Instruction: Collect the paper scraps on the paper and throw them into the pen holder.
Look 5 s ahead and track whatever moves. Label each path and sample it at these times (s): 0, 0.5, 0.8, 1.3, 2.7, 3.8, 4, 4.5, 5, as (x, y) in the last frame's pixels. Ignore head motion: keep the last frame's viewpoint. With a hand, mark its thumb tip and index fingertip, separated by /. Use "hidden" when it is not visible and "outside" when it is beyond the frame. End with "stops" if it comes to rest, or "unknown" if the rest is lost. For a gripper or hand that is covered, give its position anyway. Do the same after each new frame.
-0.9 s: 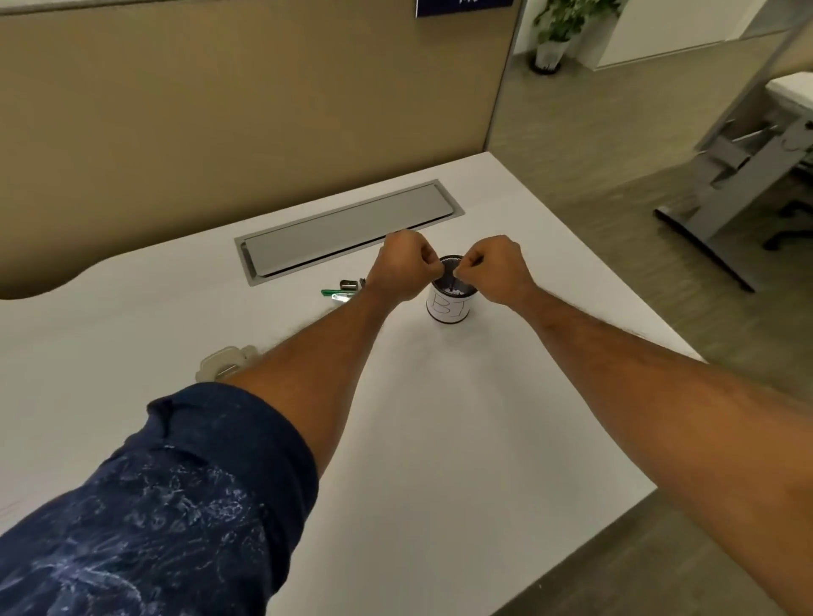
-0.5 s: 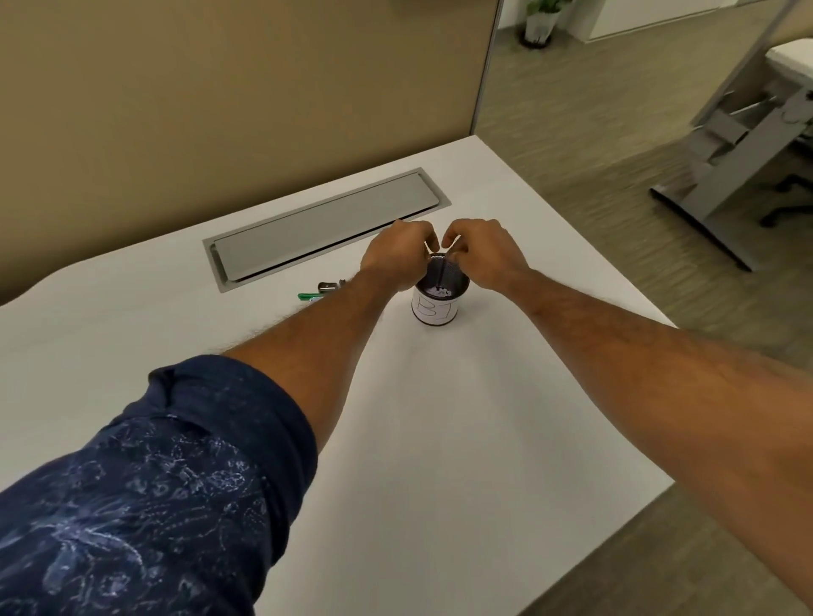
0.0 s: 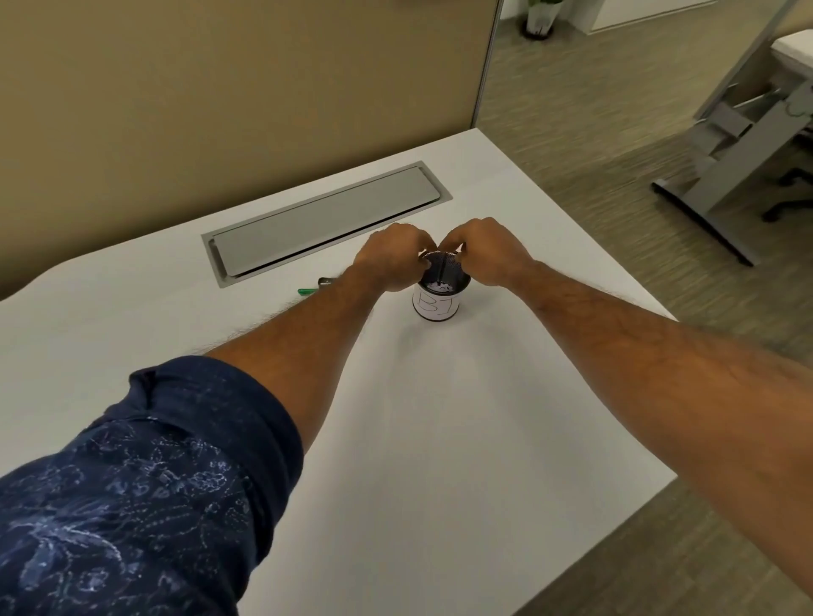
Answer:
tiny white paper scraps: hidden hidden hidden hidden (235, 532) (306, 427) (344, 369) (432, 255) (440, 254)
left hand: (425, 257)/(434, 247) (365, 317)/(369, 306) (272, 419)/(278, 410) (179, 561)/(184, 558) (217, 529)/(217, 528) (267, 439)/(255, 436) (318, 364)/(313, 355) (415, 260)/(424, 255) (419, 261)/(433, 254)
right hand: (466, 256)/(444, 247) (397, 314)/(392, 306) (333, 399)/(329, 396) (265, 523)/(266, 520) (245, 521)/(251, 529) (299, 421)/(305, 414) (340, 359)/(349, 352) (448, 261)/(442, 256) (462, 259)/(447, 255)

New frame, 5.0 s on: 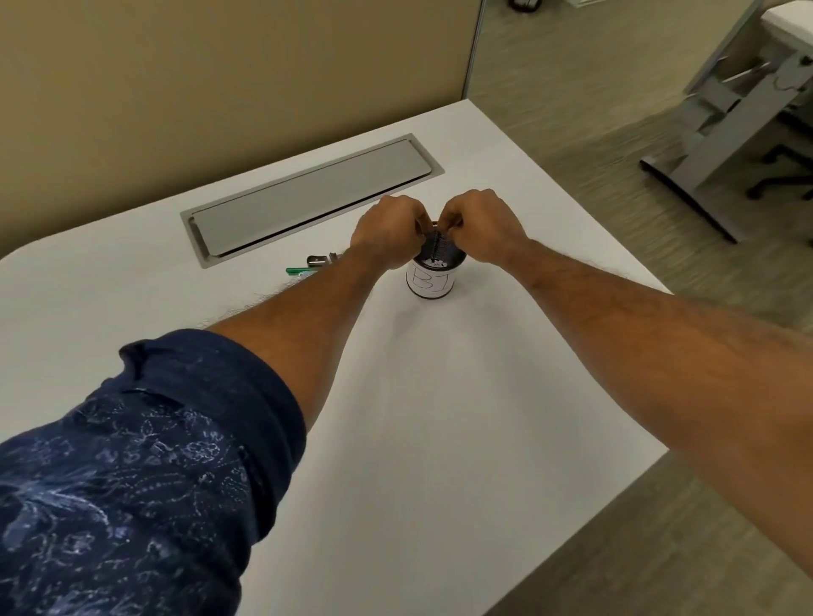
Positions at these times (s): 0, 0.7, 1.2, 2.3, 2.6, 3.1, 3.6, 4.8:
tiny white paper scraps: hidden hidden hidden (225, 521) (225, 521) (258, 503) (301, 424) hidden
left hand: (414, 234)/(428, 228) (367, 254)/(380, 239) (254, 382)/(260, 362) (217, 573)/(208, 517) (219, 559)/(207, 512) (182, 522)/(183, 532) (260, 411)/(266, 417) (415, 238)/(423, 226)
right hand: (459, 231)/(442, 228) (454, 241)/(443, 233) (361, 354)/(352, 347) (254, 552)/(244, 504) (249, 538)/(243, 502) (258, 494)/(257, 494) (302, 415)/(302, 417) (445, 239)/(446, 233)

